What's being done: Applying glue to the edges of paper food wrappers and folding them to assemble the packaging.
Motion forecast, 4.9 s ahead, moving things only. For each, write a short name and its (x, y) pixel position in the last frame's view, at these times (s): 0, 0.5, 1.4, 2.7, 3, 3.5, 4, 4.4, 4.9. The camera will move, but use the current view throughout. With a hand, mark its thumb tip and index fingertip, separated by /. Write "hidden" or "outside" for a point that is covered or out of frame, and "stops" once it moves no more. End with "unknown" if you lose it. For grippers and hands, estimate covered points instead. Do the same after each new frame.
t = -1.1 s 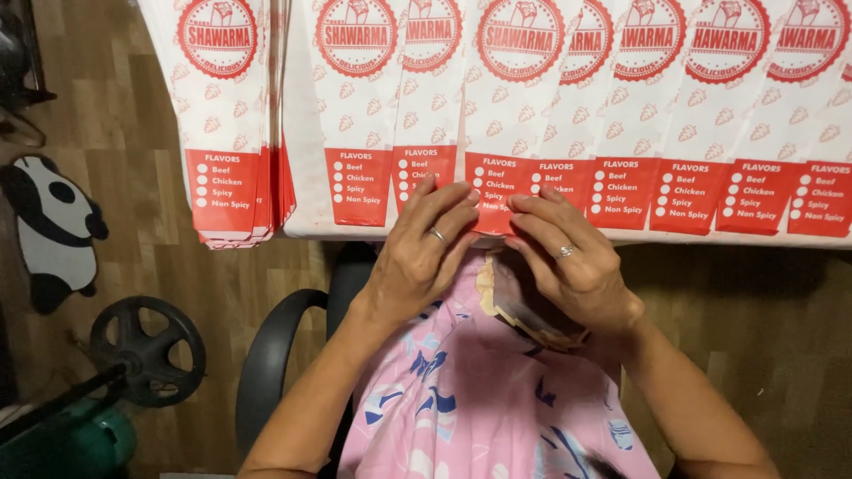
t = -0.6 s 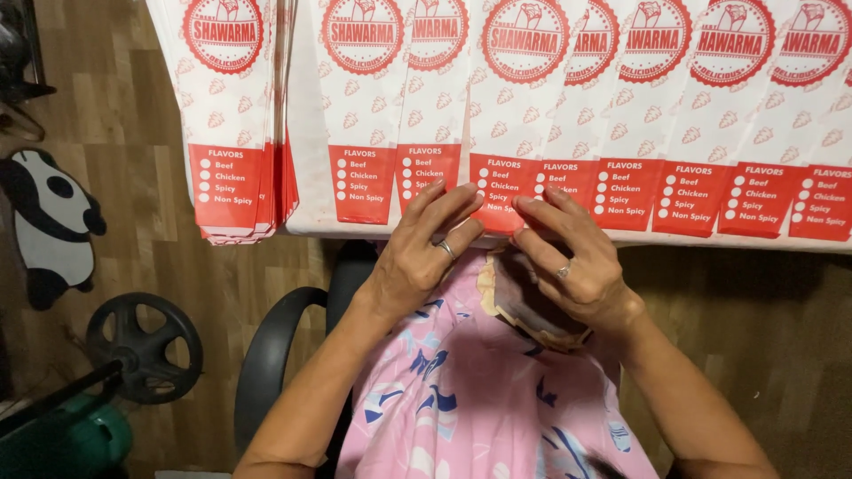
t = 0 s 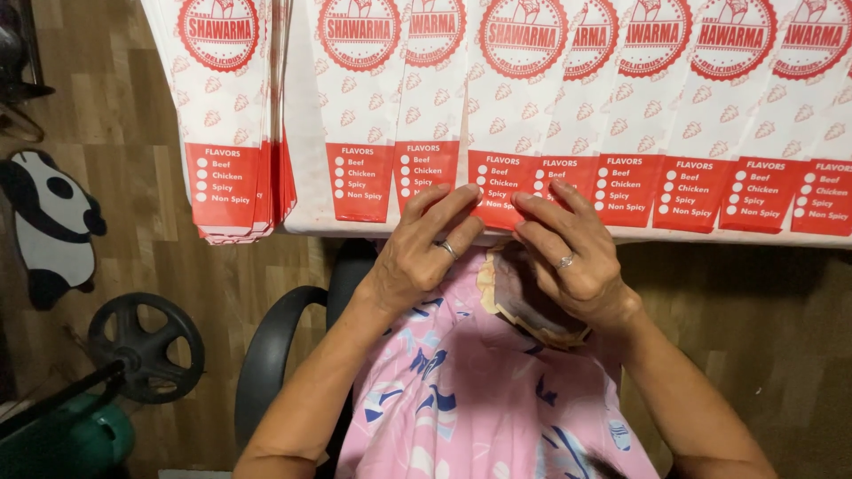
left hand: (475, 229)/(478, 218) (476, 221)/(472, 222) (476, 209)/(469, 203) (408, 228)/(401, 204) (404, 233)/(405, 222) (405, 212)/(394, 219) (398, 216)/(387, 213) (413, 210)/(392, 194) (317, 223)/(314, 202)
right hand: (513, 230)/(515, 223) (512, 222)/(517, 224) (510, 210)/(515, 207) (429, 230)/(426, 209) (434, 233)/(434, 221) (427, 215)/(442, 219) (429, 212)/(433, 199) (433, 216)/(436, 199) (386, 221)/(373, 212)

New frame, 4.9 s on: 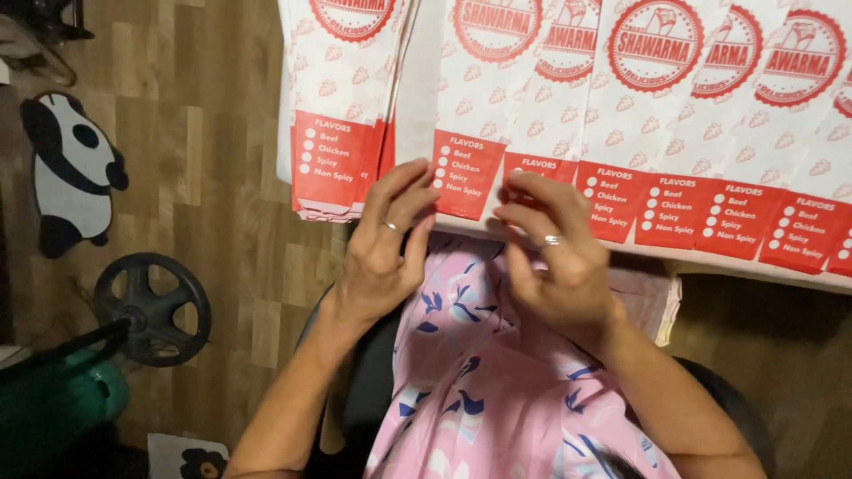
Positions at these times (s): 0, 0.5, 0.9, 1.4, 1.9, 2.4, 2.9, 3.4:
red and white shawarma wrapper: (483, 76) (486, 84) (486, 84) (484, 83) (485, 83) (484, 83) (504, 77) (504, 77)
left hand: (434, 214)/(439, 193) (436, 220)/(442, 202) (436, 208)/(436, 206) (437, 197)/(427, 182) (438, 192)/(421, 179) (432, 193)/(421, 176) (450, 190)/(440, 172) (517, 256)/(520, 251)
right hand: (506, 222)/(498, 211) (471, 226)/(473, 216) (473, 215)/(480, 220) (458, 202)/(476, 193) (475, 207)/(482, 196) (474, 208)/(481, 193) (471, 208)/(491, 192) (574, 286)/(571, 257)

